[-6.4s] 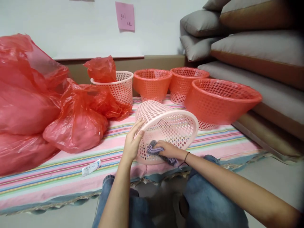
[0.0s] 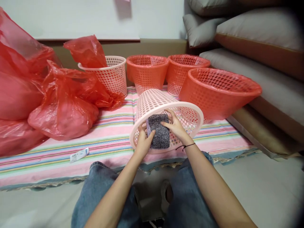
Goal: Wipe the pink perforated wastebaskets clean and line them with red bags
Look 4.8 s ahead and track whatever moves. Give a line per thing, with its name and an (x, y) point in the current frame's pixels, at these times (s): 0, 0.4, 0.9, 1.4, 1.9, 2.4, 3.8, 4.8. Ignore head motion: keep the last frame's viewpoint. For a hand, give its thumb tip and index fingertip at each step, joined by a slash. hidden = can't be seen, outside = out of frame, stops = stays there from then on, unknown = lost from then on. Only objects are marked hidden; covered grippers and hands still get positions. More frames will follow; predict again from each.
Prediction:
gray and purple cleaning cloth: (159, 131) (163, 133) (163, 136) (158, 133) (158, 132) (157, 133) (158, 136) (159, 126)
left hand: (155, 130)/(147, 122) (149, 128)/(147, 125) (148, 124)/(147, 127) (154, 128)/(151, 124) (153, 127)/(152, 125) (158, 142)/(149, 124) (165, 150)/(149, 120) (138, 128)/(136, 116)
right hand: (161, 123)/(164, 110) (162, 126)/(161, 113) (162, 126)/(159, 113) (159, 124)/(160, 118) (157, 134)/(152, 121) (155, 134)/(150, 122) (153, 138)/(148, 131) (154, 123)/(153, 120)

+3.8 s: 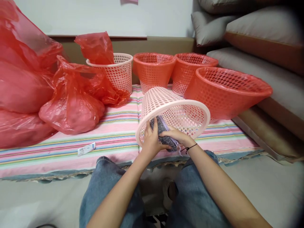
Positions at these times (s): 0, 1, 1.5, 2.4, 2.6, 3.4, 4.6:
pink perforated wastebasket: (171, 117) (172, 119) (173, 122) (170, 124) (170, 123) (166, 121) (168, 123)
gray and purple cleaning cloth: (164, 134) (164, 124) (165, 134) (165, 157) (164, 136) (158, 134) hidden
left hand: (170, 147)/(155, 117) (146, 123)/(144, 112) (147, 127)/(145, 117) (144, 126)/(146, 116) (147, 126)/(147, 115) (141, 125)/(146, 113) (142, 126)/(147, 117)
right hand: (159, 135)/(154, 128) (159, 121)/(158, 117) unknown

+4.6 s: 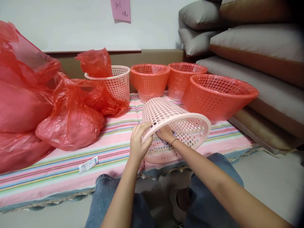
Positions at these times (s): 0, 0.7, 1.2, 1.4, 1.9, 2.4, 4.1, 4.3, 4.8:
pink perforated wastebasket: (174, 129) (169, 131) (176, 130) (175, 129) (174, 126) (179, 127) (180, 128) stops
gray and purple cleaning cloth: hidden (171, 160) (169, 130) (168, 128) hidden hidden (167, 140) (170, 152) (174, 136)
left hand: (149, 134)/(153, 125) (144, 136)/(142, 125) (151, 143)/(149, 130) (151, 145)/(149, 133) (153, 140)/(146, 122) (161, 132)/(165, 120) (160, 129)/(159, 119) (162, 131)/(160, 120) (155, 132)/(156, 122)

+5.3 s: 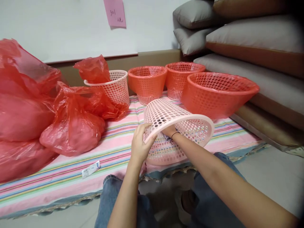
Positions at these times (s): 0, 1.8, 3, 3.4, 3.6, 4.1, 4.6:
pink perforated wastebasket: (176, 130) (174, 129) (175, 129) (175, 128) (176, 128) (171, 126) (175, 129)
gray and purple cleaning cloth: (167, 134) (165, 137) (164, 135) (162, 135) (163, 134) (175, 156) (164, 126)
left hand: (155, 133)/(152, 126) (151, 132)/(149, 126) (150, 145)/(145, 128) (153, 138)/(146, 124) (154, 133)/(148, 119) (147, 126)/(141, 117) (154, 130)/(152, 121)
right hand: (157, 124)/(157, 120) (158, 133)/(157, 130) (155, 123)/(153, 118) (152, 130)/(150, 126) (156, 134)/(152, 130) (176, 159)/(169, 158) (157, 126)/(155, 123)

